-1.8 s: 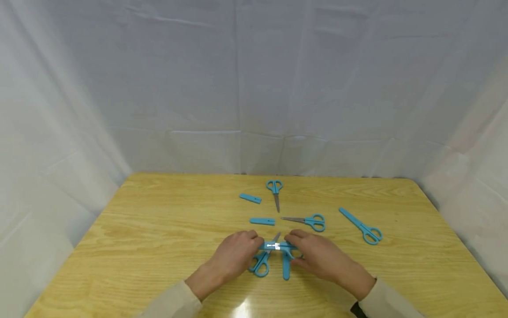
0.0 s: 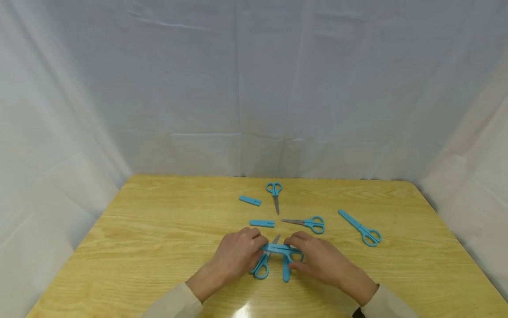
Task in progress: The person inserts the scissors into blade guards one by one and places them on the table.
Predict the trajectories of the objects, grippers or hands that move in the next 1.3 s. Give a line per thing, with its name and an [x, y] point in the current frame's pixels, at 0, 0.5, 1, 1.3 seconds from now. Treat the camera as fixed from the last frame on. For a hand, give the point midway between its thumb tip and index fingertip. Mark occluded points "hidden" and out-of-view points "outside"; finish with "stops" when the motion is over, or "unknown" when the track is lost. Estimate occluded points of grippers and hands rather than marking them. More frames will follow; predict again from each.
blue-handled scissors: [284, 250] [293, 237] [314, 221] [333, 211]
blue blade guard: [270, 247] [277, 233] [299, 216] [318, 205]
left hand: [259, 245] [256, 234] [264, 230] [273, 228]
right hand: [279, 251] [292, 240] [312, 225] [328, 214]

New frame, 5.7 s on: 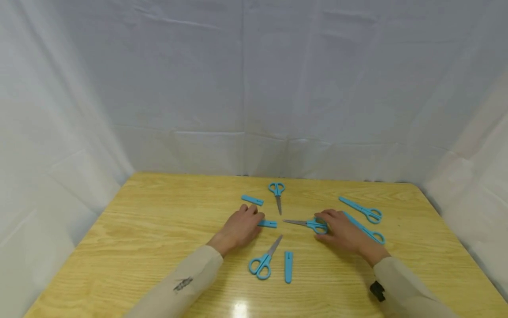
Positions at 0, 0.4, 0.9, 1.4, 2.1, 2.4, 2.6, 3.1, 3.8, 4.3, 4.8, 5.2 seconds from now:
blue-handled scissors: [308, 223] [308, 224] [307, 224] [306, 223] [310, 226] [313, 226] [313, 229] [309, 239] [302, 243] [295, 244] stops
blue blade guard: [266, 223] [266, 223] [267, 222] [268, 223] [264, 225] [262, 225] [261, 227] [265, 234] [268, 241] [271, 244] stops
left hand: [255, 220] [255, 219] [256, 218] [254, 220] [252, 223] [252, 224] [252, 227] [255, 235] [258, 241] [261, 244] stops
right hand: [307, 223] [306, 223] [305, 222] [304, 222] [308, 227] [310, 228] [312, 229] [308, 238] [300, 242] [293, 242] stops

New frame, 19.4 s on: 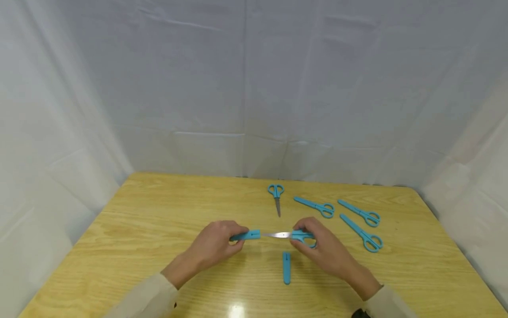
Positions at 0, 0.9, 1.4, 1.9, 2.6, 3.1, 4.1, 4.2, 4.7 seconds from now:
blue-handled scissors: [291, 235] [282, 246] [282, 248] [278, 250] [278, 251] [278, 249] [328, 234] [333, 235] [342, 238]
blue blade guard: [246, 236] [260, 248] [261, 250] [263, 252] [264, 251] [264, 249] [312, 226] [318, 226] [328, 228]
left hand: [240, 235] [252, 246] [254, 249] [253, 252] [252, 251] [253, 249] [249, 232] [249, 233] [254, 234]
right hand: [284, 234] [275, 244] [274, 246] [270, 247] [270, 249] [271, 251] [319, 237] [324, 238] [332, 242]

